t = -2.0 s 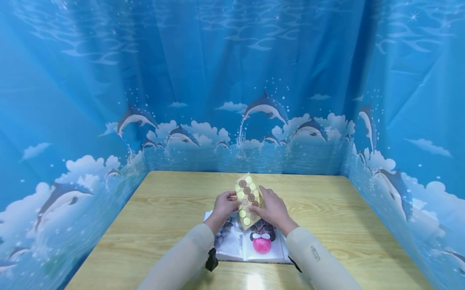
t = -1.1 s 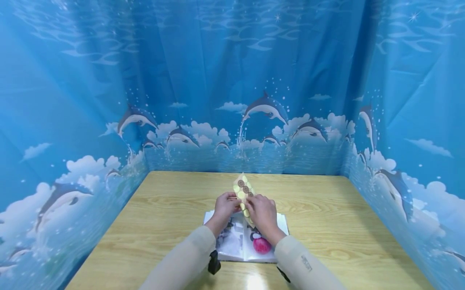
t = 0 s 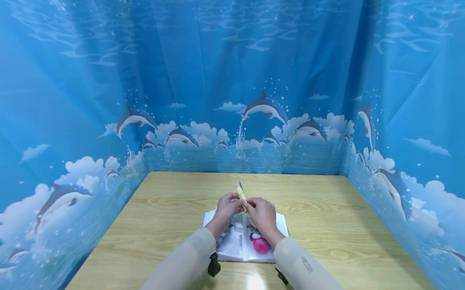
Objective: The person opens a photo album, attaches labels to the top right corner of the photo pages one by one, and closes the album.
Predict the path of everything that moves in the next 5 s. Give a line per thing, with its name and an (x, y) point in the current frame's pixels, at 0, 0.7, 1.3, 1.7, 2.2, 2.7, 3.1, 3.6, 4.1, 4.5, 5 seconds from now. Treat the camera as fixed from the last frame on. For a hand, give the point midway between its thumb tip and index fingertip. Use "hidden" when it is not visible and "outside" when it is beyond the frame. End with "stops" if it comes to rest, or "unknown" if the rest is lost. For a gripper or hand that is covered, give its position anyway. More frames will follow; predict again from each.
yellow sheet of round labels: (243, 197) (243, 198) (245, 199) (245, 198) (245, 198) (236, 194) stops
left hand: (242, 199) (242, 199) (240, 198) (239, 198) (237, 197) (224, 194) (221, 195) (228, 198) (238, 223) (237, 235) (235, 238)
right hand: (244, 203) (246, 202) (249, 200) (250, 200) (254, 198) (258, 198) (259, 199) (258, 200) (257, 201) (254, 203) (250, 205)

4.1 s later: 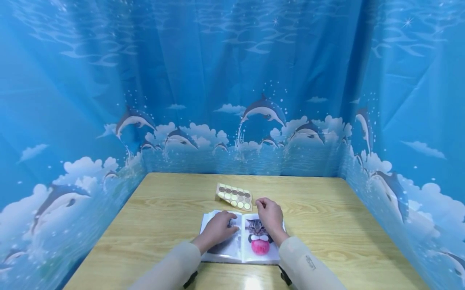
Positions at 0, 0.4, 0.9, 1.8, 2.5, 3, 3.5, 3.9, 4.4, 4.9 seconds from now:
round beige label: (254, 201) (251, 204) (247, 206) (240, 211) (237, 214) hidden hidden hidden hidden hidden
left hand: (237, 224) (235, 237) stops
right hand: (256, 202) (253, 204) (249, 207) (239, 212) (237, 214) (234, 217) (234, 220) (233, 222) stops

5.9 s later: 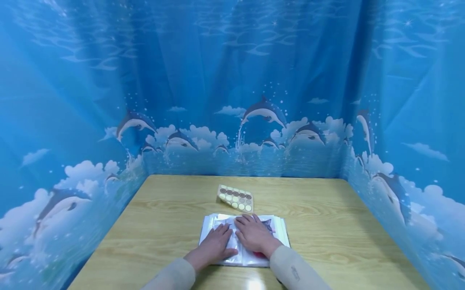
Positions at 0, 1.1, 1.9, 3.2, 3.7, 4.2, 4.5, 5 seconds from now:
right hand: (234, 226) (234, 226) (237, 227) (255, 212) stops

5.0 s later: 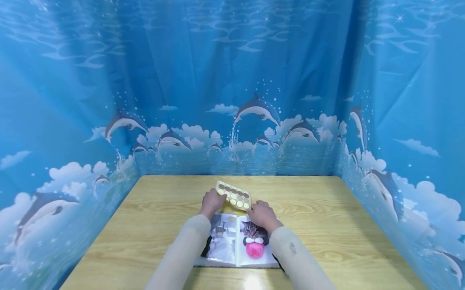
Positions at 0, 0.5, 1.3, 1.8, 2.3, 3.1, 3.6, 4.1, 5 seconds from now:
yellow sheet of round labels: (233, 196) (235, 192) (236, 193) (237, 195) (240, 190) (243, 192) (241, 194) stops
left hand: (220, 195) (222, 189) (224, 189) (221, 188) (225, 188) (236, 196) (238, 201) stops

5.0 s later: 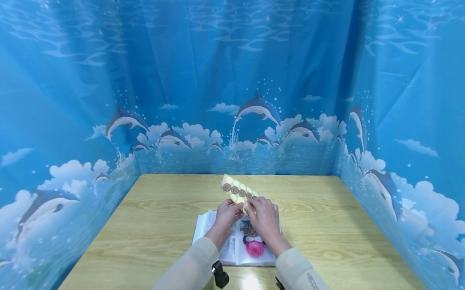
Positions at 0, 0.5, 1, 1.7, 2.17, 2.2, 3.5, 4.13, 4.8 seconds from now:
yellow sheet of round labels: (239, 193) (237, 193) (238, 194) (239, 195) (241, 197) (241, 197) (229, 193) (230, 195) (231, 196)
left hand: (241, 203) (243, 203) (243, 203) (244, 203) (243, 203) (243, 203) (226, 197) (239, 204) (253, 227)
right hand: (246, 204) (245, 206) (246, 207) (249, 207) (251, 206) (251, 206) (271, 205) (272, 209) (271, 209)

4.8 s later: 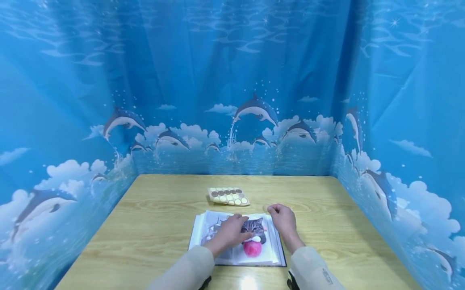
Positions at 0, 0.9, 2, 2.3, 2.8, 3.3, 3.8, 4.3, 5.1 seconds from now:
round beige label: (265, 209) (264, 213) (263, 215) (261, 218) hidden hidden hidden hidden hidden
right hand: (269, 209) (267, 214) (263, 216) (261, 218) (260, 221) (258, 224) stops

